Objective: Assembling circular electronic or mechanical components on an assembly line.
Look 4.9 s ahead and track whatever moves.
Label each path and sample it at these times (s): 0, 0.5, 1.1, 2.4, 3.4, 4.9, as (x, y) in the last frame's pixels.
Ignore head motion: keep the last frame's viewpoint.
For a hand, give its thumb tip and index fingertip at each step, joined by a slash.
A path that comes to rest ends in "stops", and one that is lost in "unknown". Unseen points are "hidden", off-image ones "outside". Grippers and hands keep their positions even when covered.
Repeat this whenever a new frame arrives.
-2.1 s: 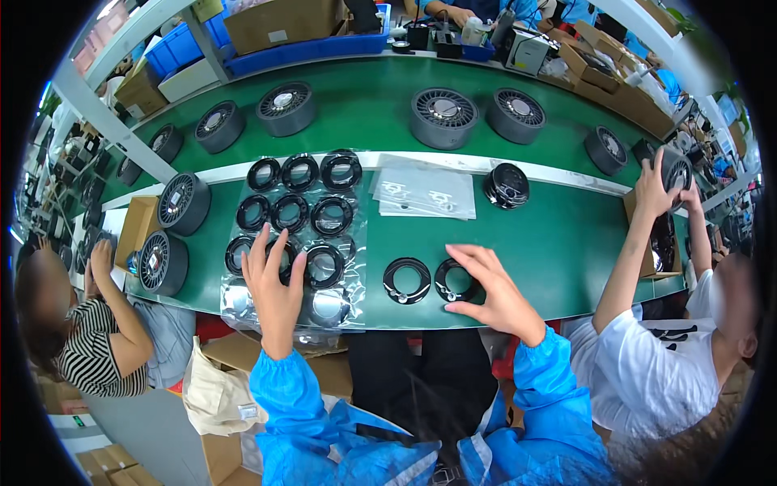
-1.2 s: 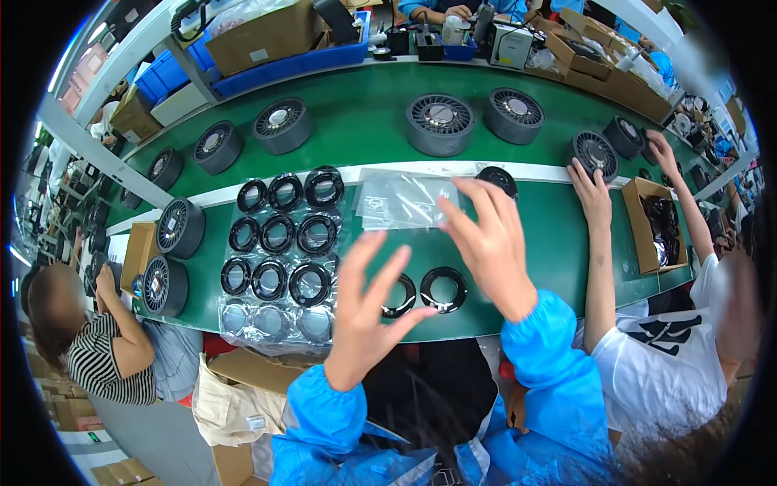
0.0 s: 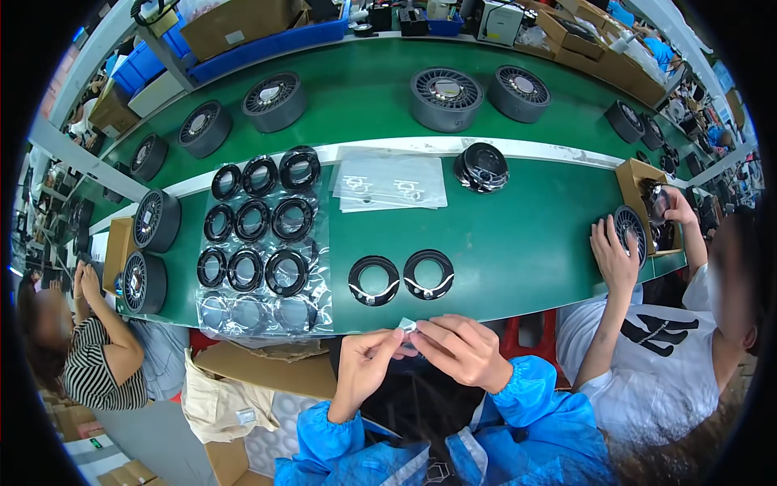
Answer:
glossy black plastic ring: (373, 281) (373, 281) (373, 281) (373, 281) (373, 281) (435, 255)
glossy black plastic ring: (427, 275) (427, 275) (427, 275) (427, 275) hidden (436, 250)
clear film backing sheet: (407, 338) (411, 347) (413, 349) (362, 357) (386, 348) hidden
left hand: (397, 331)/(407, 333) (400, 329)/(405, 328) (402, 330)/(405, 323) (344, 338)/(356, 339) (386, 350)/(386, 342) (322, 359)/(318, 347)
right hand: (430, 343)/(415, 336) (452, 268)/(451, 264) (449, 268)/(448, 264) (399, 373)/(386, 365) (400, 272)/(402, 267) (428, 269)/(430, 227)

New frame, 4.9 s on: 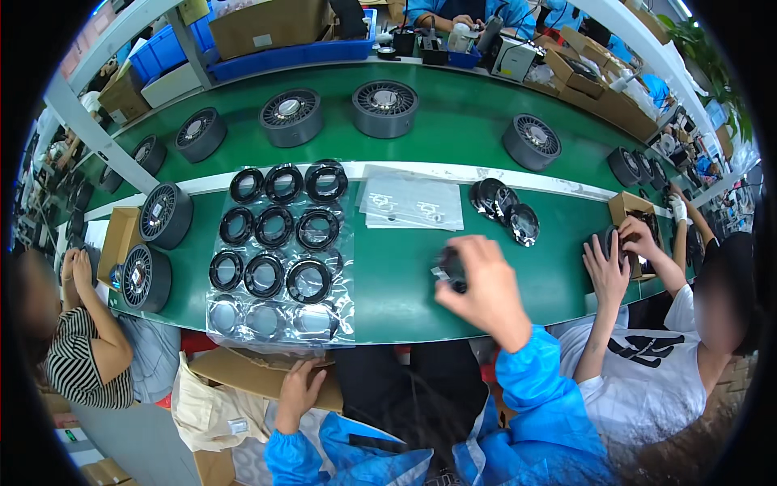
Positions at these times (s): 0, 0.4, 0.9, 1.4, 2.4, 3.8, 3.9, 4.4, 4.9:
glossy black plastic ring: (453, 272) (494, 253) hidden hidden hidden hidden hidden hidden hidden
glossy black plastic ring: (455, 267) (494, 250) (495, 239) stops
glossy black plastic ring: (308, 281) (308, 281) (308, 281) (323, 216) (398, 297) stops
glossy black plastic ring: (263, 276) (263, 276) (263, 276) (263, 276) (263, 276) (441, 258) (447, 278) (449, 293) (452, 290)
left hand: (326, 370)/(321, 358) (368, 394)/(369, 375) (354, 350)/(346, 331) (353, 334)/(343, 314) (316, 334)/(307, 315) (298, 273)/(281, 240) (302, 258)/(290, 229) (375, 304)/(372, 277) (452, 316)/(453, 265)
right hand: (446, 285)/(451, 247) (487, 270)/(496, 242) (396, 285)/(393, 263) (335, 206)/(333, 208) (398, 321)/(396, 271) (427, 240)/(421, 231) (437, 274)/(431, 259) (440, 304)/(443, 266) (435, 204)/(434, 179)

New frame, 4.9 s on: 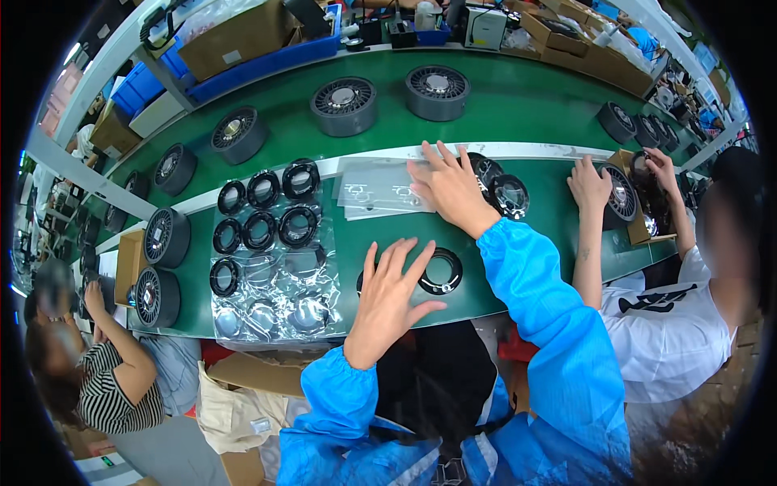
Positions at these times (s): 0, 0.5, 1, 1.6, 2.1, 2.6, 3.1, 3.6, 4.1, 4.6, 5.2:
clear film backing sheet: (382, 186) (382, 183) (367, 316) (409, 349) (412, 342) (419, 344) (418, 342) (431, 348) (417, 348) (391, 356) (394, 352)
left hand: (440, 299)/(434, 247) (436, 301)/(440, 253) (385, 297)/(377, 262) (411, 338)/(416, 339) (379, 317)/(388, 321) (415, 340)/(414, 337) (414, 338)/(416, 335) (419, 337)/(422, 334) (403, 367)/(403, 360) (385, 347)/(394, 347) (392, 352)/(391, 347)
right hand: (415, 189)/(411, 164) (417, 185)/(413, 169) (421, 284)/(408, 267) (429, 345)/(418, 331) (462, 322)/(460, 308) (453, 271)/(454, 266) (454, 271)/(454, 266) (452, 345)/(451, 320) (420, 372)/(408, 357) (418, 362)/(405, 351) (403, 278)/(405, 274)

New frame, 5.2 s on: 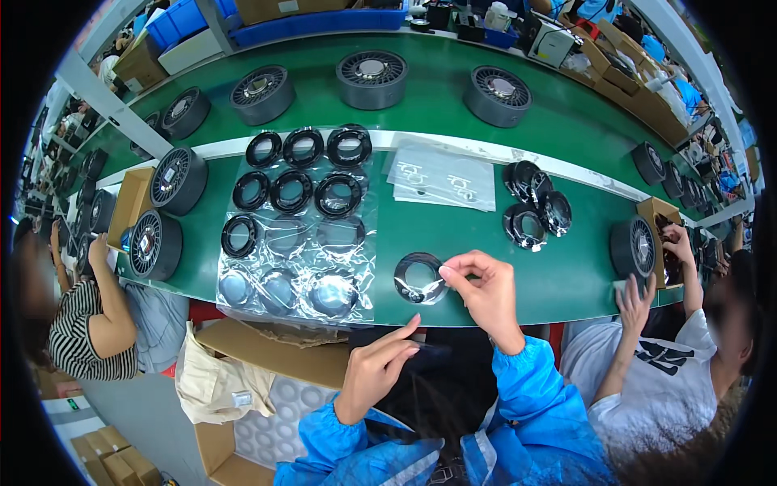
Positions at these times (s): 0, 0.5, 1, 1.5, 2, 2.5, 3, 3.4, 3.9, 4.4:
glossy black plastic ring: (420, 278) (420, 278) (420, 278) (420, 278) (432, 279) (525, 227) hidden hidden hidden hidden
glossy black plastic ring: (475, 276) (475, 276) (478, 282) (439, 287) (435, 274) (525, 223) stops
glossy black plastic ring: (239, 236) (239, 236) (239, 236) (239, 236) (239, 236) (239, 236) (239, 236) (258, 180) (428, 269) (410, 274)
clear film backing sheet: (425, 351) (425, 351) (342, 355) hidden hidden hidden hidden hidden hidden hidden
left hand: (413, 348)/(412, 343) (415, 349)/(413, 343) (323, 344)/(327, 346) (319, 316)/(316, 303) (347, 365)/(341, 347) (394, 368)/(401, 349) (302, 291)/(280, 271) (315, 292)/(289, 271) (337, 250)/(327, 229) (346, 253)/(338, 232)
right hand: (440, 273)/(442, 269) (439, 275)/(441, 271) (471, 295)/(476, 272) (420, 307)/(431, 263) (425, 301)/(425, 258) (521, 241)/(526, 208) (254, 283)/(238, 251) (246, 180)/(252, 179) (449, 277)/(461, 257) (360, 254)/(361, 203)

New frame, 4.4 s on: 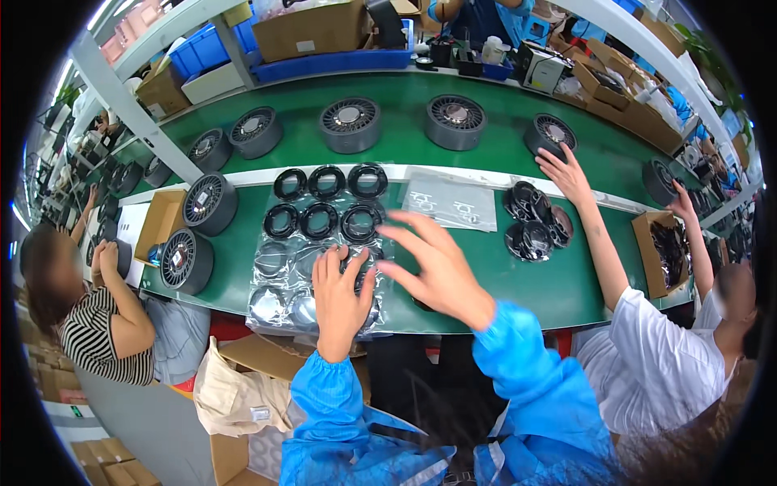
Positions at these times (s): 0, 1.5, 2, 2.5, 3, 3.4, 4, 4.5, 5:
clear film backing sheet: (450, 200) (450, 200) (450, 200) (459, 197) (503, 323) (489, 347) (478, 348) (467, 351) (467, 352)
left hand: (370, 271)/(363, 253) (471, 315)/(476, 275) (477, 318)/(481, 280) (429, 312)/(430, 286) (464, 319)/(462, 313) (464, 343)/(469, 338) (436, 326)/(440, 330) (450, 341)/(448, 339) (449, 340)/(447, 338)
right hand: (385, 270)/(385, 226) (460, 214)/(472, 179) (458, 221)/(459, 198) (468, 210)/(472, 196) (510, 314)/(513, 285) (482, 345)/(478, 334) (518, 332)/(519, 324) (497, 288)/(498, 284) (501, 291)/(504, 279)

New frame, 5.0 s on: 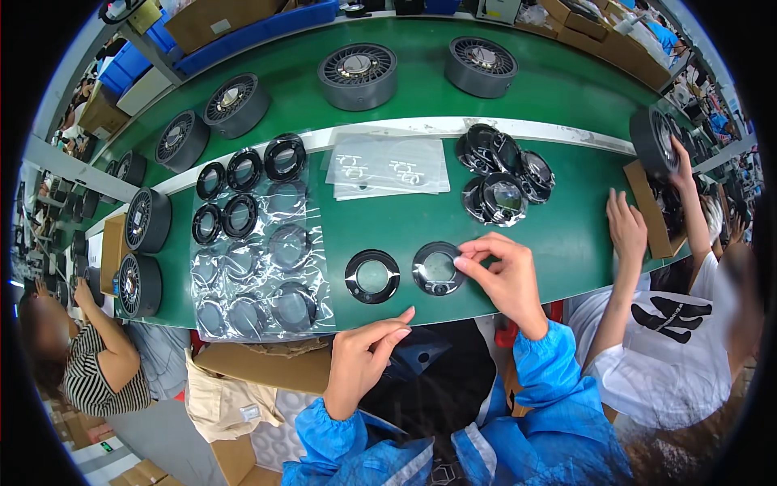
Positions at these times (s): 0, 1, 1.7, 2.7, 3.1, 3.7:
glossy black plastic ring: (438, 269) (438, 269) (438, 269) (441, 270) (448, 275) (381, 267)
clear film backing sheet: (416, 352) (375, 371) (384, 346) (370, 377) hidden hidden
left hand: (403, 330)/(403, 326) (375, 363)/(381, 356) (381, 348)/(383, 340) (361, 364)/(364, 359) (280, 318)/(269, 311) (323, 359)/(320, 345)
right hand: (462, 264)/(465, 249) (398, 369)/(381, 356) (398, 266)/(398, 263) (435, 277)/(434, 253) (438, 293)/(439, 259) (366, 298)/(356, 253)

